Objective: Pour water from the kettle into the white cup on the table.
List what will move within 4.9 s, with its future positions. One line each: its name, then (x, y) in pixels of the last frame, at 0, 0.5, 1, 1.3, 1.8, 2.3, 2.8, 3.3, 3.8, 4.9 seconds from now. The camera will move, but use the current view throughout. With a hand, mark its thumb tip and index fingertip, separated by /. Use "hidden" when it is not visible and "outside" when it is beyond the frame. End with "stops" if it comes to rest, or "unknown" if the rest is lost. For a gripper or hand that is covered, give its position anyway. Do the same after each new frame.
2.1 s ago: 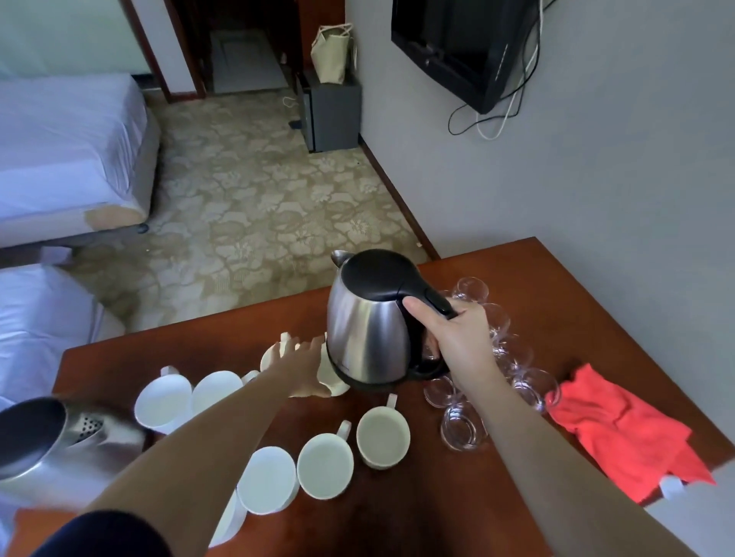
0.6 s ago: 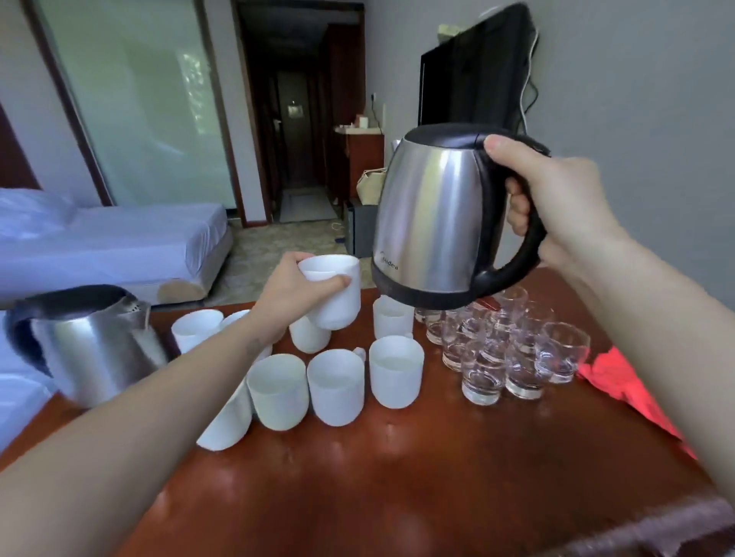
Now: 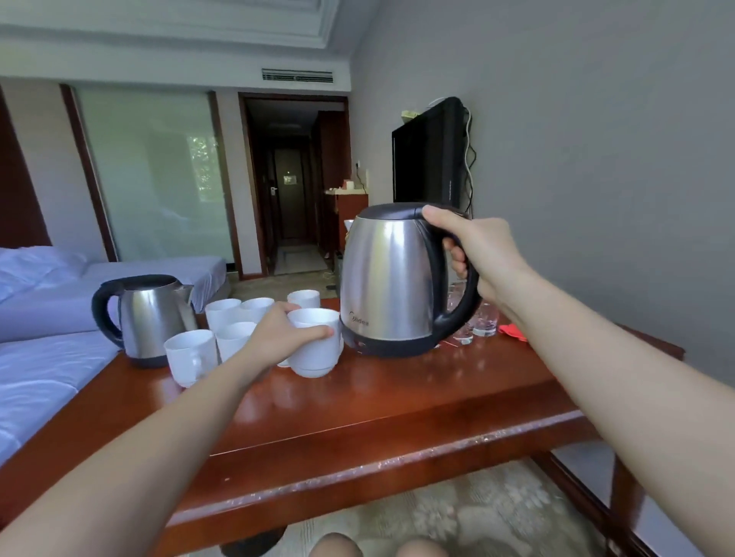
steel kettle with black handle: (396, 281) (431, 332) (424, 344) (409, 345) (401, 340) (406, 338) (404, 336) (401, 331) (408, 329) (421, 330)
white ceramic cup: (314, 341) (337, 371) (340, 372) (330, 371) (330, 366) (331, 364) (330, 365) (330, 365) (329, 365) (339, 367)
left hand: (333, 326)/(305, 316) (356, 365)/(333, 344) (354, 372)/(327, 342) (344, 367)/(318, 342) (342, 363)/(318, 341) (345, 362)/(317, 341) (344, 361)/(316, 341) (343, 362)/(316, 341) (345, 362)/(317, 344) (355, 364)/(325, 342)
right hand: (422, 209)/(442, 233) (449, 257)/(466, 276) (422, 275)/(454, 298) (401, 281)/(431, 300) (391, 283)/(422, 298) (388, 283)/(420, 293) (380, 286)/(413, 295) (368, 285)/(405, 290) (370, 284)/(406, 288) (380, 283)/(416, 285)

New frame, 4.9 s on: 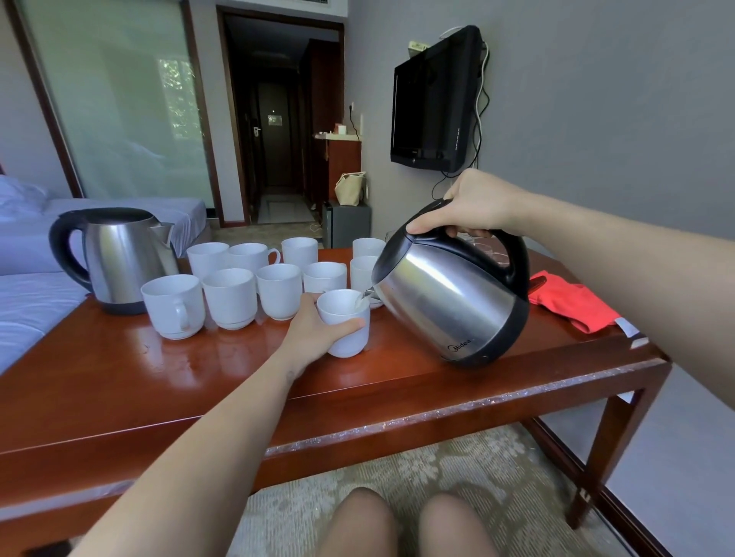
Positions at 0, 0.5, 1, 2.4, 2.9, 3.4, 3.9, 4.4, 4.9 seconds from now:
steel kettle with black handle: (451, 287) (446, 288) (448, 288) (445, 284) (440, 282) (442, 283) (441, 283) (439, 296) (439, 297)
right hand: (406, 229)/(448, 233) (398, 229)/(441, 231) (399, 231)/(444, 234) (388, 228)/(431, 231) (384, 226)/(429, 227) (385, 228)/(431, 227) (385, 228)/(433, 224) (406, 232)/(447, 241) (455, 242)/(472, 266)

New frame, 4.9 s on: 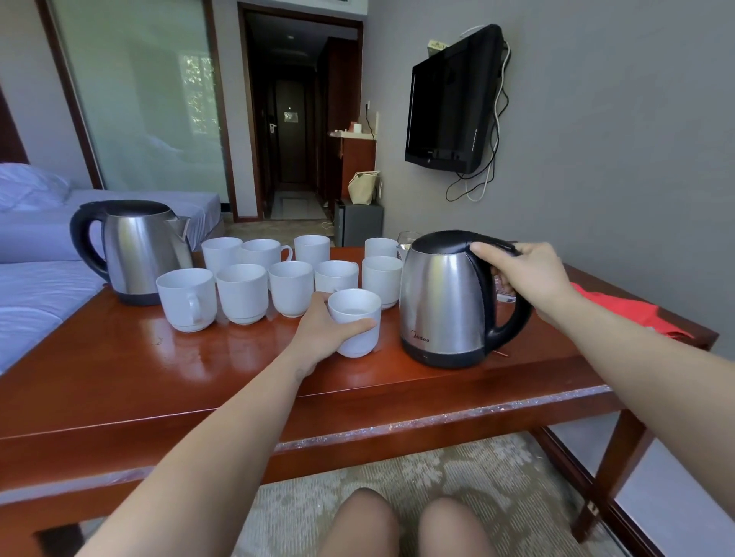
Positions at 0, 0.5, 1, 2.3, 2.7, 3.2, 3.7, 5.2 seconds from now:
white ceramic cup: (355, 322) (356, 322) (357, 267) (346, 222) (347, 235) (347, 255) (347, 255) (347, 244)
white ceramic cup: (311, 249) (311, 249) (311, 249) (311, 249) (314, 242) (313, 236) (315, 222) (315, 222)
left hand: (376, 322)/(341, 298) (381, 330)/(345, 302) (376, 264)/(347, 242) (335, 244)/(332, 219) (322, 256)/(332, 238) (327, 260)/(328, 239) (355, 253)/(346, 246) (327, 287)/(346, 262)
right hand: (471, 245)/(487, 270) (474, 254)/(495, 260) (395, 213)/(408, 195) (334, 215)/(348, 213) (338, 229)/(351, 230) (335, 251)/(353, 248) (378, 259)/(365, 239) (383, 268)/(369, 251)

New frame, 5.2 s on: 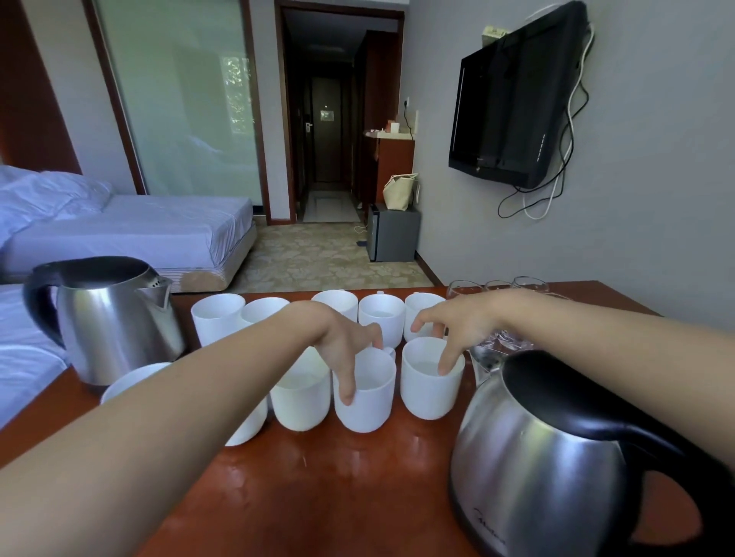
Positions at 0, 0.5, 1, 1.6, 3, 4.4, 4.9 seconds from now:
white ceramic cup: (335, 304) (335, 304) (335, 304) (335, 304) (335, 304) (324, 320) (324, 492)
white ceramic cup: (366, 389) (383, 383) (388, 380) (392, 375) stops
white ceramic cup: (431, 378) (443, 378) (445, 376) stops
left hand: (348, 400)/(378, 346) (395, 398)/(379, 352) (403, 390)/(382, 351) (409, 381)/(385, 349) (314, 322)/(304, 288) (320, 334)/(307, 289) (314, 518)/(299, 443)
right hand: (434, 369)/(412, 331) (467, 378)/(412, 350) (444, 380)/(459, 345) (446, 372)/(462, 351) (343, 325)/(358, 305) (321, 332)/(349, 305) (323, 520)/(353, 470)

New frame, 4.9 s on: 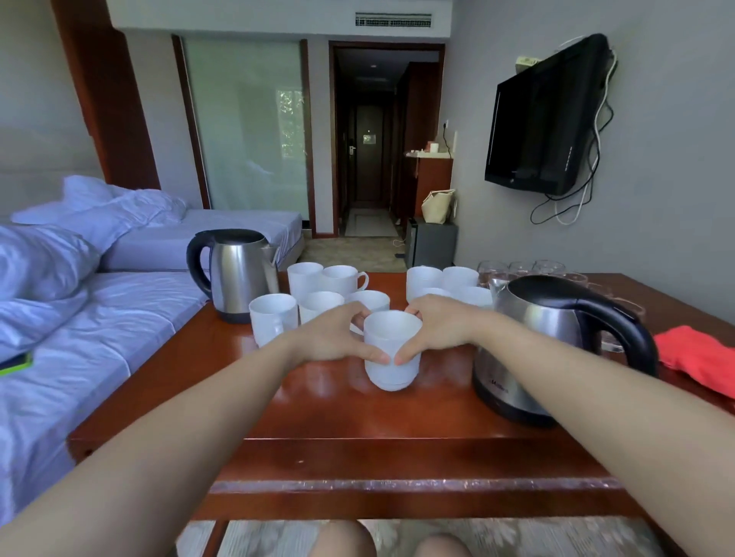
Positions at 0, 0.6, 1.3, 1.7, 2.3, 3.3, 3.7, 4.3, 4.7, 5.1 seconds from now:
steel kettle with black handle: (542, 350) (542, 350) (542, 350) (537, 352) (523, 350) (466, 343) (470, 338) (468, 323) stops
white ceramic cup: (393, 349) (394, 361) (445, 362) (464, 355) (418, 341) (357, 363) stops
left hand: (387, 360)/(375, 328) (409, 385)/(376, 335) (465, 372)/(427, 327) (482, 368)/(446, 321) (442, 352)/(403, 313) (370, 379)/(338, 338) (371, 379)/(339, 338) (370, 382)/(339, 343) stops
right hand: (393, 360)/(409, 344) (393, 370)/(407, 331) (599, 332)/(604, 281) (610, 351)/(620, 340) (596, 323)/(598, 319) (446, 249)/(490, 280) (430, 244)/(481, 266) (415, 244)/(475, 257) (403, 240)/(458, 260) (402, 244)/(463, 262)

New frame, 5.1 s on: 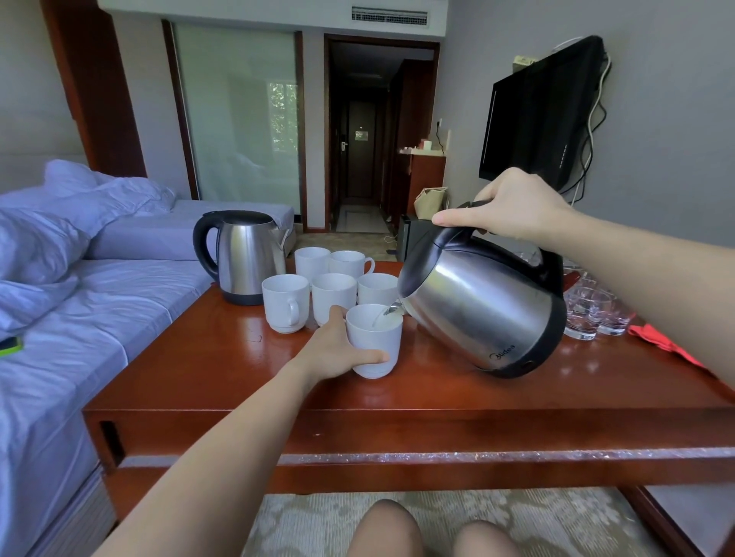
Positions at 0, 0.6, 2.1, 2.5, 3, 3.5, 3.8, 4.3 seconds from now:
steel kettle with black handle: (483, 294) (482, 295) (481, 291) (482, 290) (479, 287) (479, 287) (479, 287) (480, 317)
right hand: (430, 216)/(487, 235) (426, 218)/(478, 231) (422, 216)/(480, 227) (420, 215)/(481, 228) (416, 210)/(465, 223) (416, 212)/(463, 226) (416, 213)/(472, 226) (456, 225)/(509, 253)

